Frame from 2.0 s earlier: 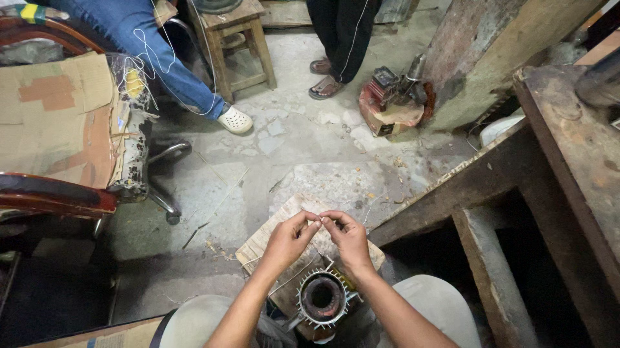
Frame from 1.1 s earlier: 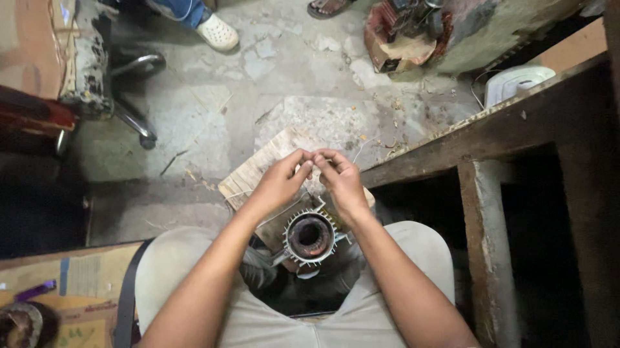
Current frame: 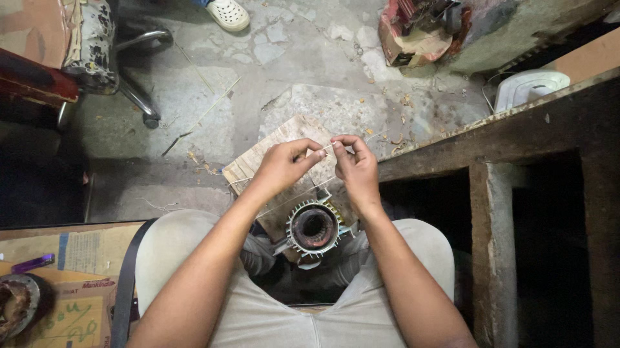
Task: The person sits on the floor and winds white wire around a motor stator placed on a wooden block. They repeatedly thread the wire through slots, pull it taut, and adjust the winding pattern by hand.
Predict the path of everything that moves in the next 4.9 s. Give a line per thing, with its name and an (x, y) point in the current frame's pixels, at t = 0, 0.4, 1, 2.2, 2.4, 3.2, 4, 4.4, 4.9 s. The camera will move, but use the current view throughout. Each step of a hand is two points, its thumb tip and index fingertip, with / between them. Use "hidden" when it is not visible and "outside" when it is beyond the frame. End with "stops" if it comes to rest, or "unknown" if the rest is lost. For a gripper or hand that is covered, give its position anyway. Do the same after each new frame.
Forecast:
white wire: (327, 146) (325, 147) (323, 148) (318, 161) (319, 162) (323, 157) (322, 156) stops
left hand: (321, 157)/(318, 153) (318, 153)/(314, 151) (319, 153)/(320, 146) (314, 164)/(318, 161) (314, 164)/(317, 162) (318, 160)/(312, 148) stops
right hand: (335, 145)/(333, 143) (331, 150)/(329, 148) (327, 151)/(325, 146) (326, 166)/(323, 156) (323, 165)/(323, 156) (323, 162)/(323, 150) (323, 163)/(327, 146) (320, 163)/(324, 146) (322, 158)/(326, 151)

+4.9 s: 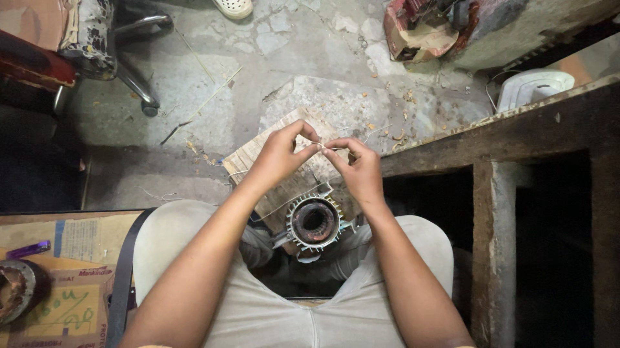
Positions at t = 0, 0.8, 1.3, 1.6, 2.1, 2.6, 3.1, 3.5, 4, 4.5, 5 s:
left hand: (318, 148)/(314, 138) (311, 150)/(316, 140) (321, 154)/(321, 152) (316, 142)/(316, 144) (316, 149)/(315, 148) (319, 150)/(319, 150) (318, 153)/(316, 152) (321, 155)/(319, 156) (304, 150)/(302, 151) (316, 153)/(316, 149) (320, 151)/(322, 150)
right hand: (325, 152)/(328, 145) (322, 161)/(328, 154) (333, 152)/(337, 146) (331, 152)/(335, 147) (329, 151)/(333, 144) (327, 154)/(331, 148) (332, 156)/(338, 149) (338, 153)/(340, 147) (324, 146)/(327, 137) (326, 155)/(330, 142) (330, 153)/(332, 145)

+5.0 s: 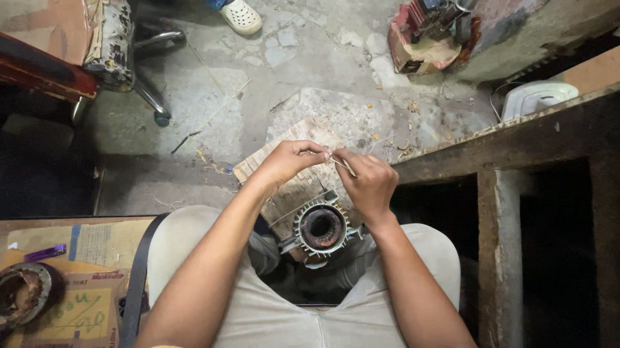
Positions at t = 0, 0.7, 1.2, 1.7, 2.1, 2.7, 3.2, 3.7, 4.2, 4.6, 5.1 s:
left hand: (325, 158)/(327, 156) (323, 163)/(323, 162) (323, 160)/(326, 164) (325, 159)/(320, 151) (326, 159)/(322, 151) (325, 157)/(324, 151) (329, 162)/(327, 153) (329, 160)/(329, 152) (328, 157)/(332, 145) (329, 159)/(330, 151) (324, 154)/(324, 149)

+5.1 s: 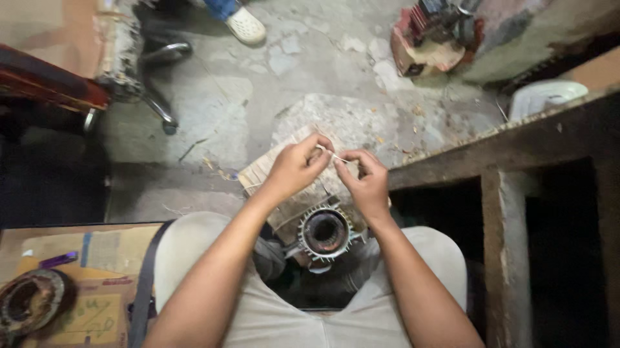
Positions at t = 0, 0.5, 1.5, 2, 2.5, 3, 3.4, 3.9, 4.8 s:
white wire: (333, 155) (332, 158) (330, 155) (333, 155) (329, 154) (328, 147) (310, 152) (323, 284) (333, 276)
left hand: (328, 156)/(327, 152) (326, 152)/(323, 150) (321, 145)/(320, 145) (324, 148)/(325, 150) (324, 147)/(324, 148) (296, 136)/(302, 133) (272, 126)/(271, 111) (245, 128)/(246, 117) (314, 269)/(316, 263)
right hand: (338, 163)/(340, 159) (333, 166)/(337, 164) (334, 167)/(341, 169) (342, 164)/(345, 160) (337, 163)/(339, 160) (359, 163)/(357, 159) (352, 196)/(334, 200) outside (355, 300)/(342, 301)

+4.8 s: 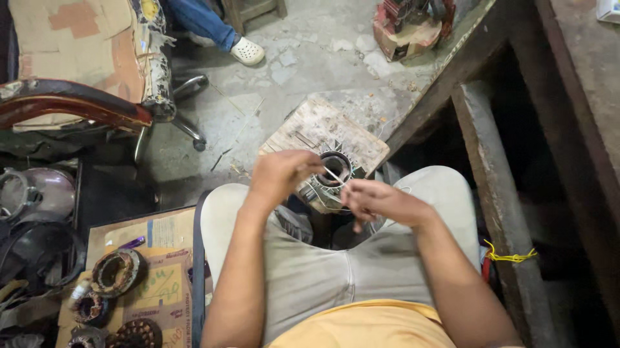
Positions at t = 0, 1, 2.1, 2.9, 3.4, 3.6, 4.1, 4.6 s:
white wire: (334, 177) (335, 167) (339, 170) (342, 166) (345, 162) (345, 159) (342, 167) (366, 209)
left hand: (316, 167)/(316, 161) (335, 181)/(335, 168) (328, 158)/(305, 148) (328, 144)/(320, 133) (429, 171)/(441, 163) (479, 173)/(493, 165) (330, 134)/(327, 125) (340, 163)/(328, 161)
right hand: (357, 197)/(350, 208) (335, 166)/(332, 159) (345, 179)/(344, 182) (345, 168)/(347, 167) (347, 165)/(350, 163) (347, 162)/(350, 160) (342, 169)/(345, 164) (353, 172)/(357, 170)

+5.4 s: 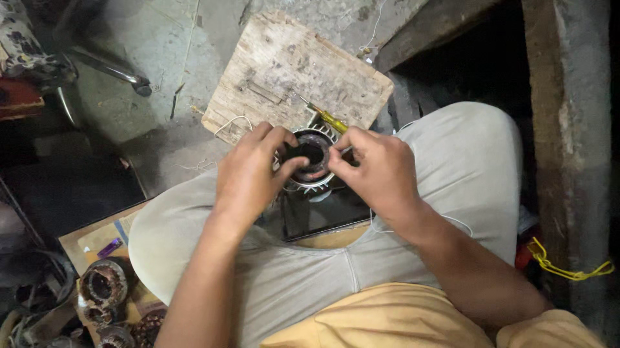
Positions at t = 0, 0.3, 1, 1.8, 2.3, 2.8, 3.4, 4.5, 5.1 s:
white wire: (373, 220) (451, 220) (433, 209) (430, 204) (426, 200) (424, 198) (429, 197) stops
left hand: (304, 162)/(289, 144) (300, 147)/(279, 134) (291, 146)/(288, 133) (291, 153)/(288, 139) (290, 153)/(282, 140) (290, 154)/(281, 140) (290, 160)/(280, 142) (286, 155)/(278, 144) (285, 156)/(289, 150)
right hand: (331, 151)/(342, 148) (330, 161)/(339, 158) (322, 160)/(332, 163) (315, 156)/(326, 158) (312, 154)/(318, 152) (310, 153)/(312, 147) (311, 154)/(314, 147) (322, 155)/(318, 144) (323, 155)/(318, 143)

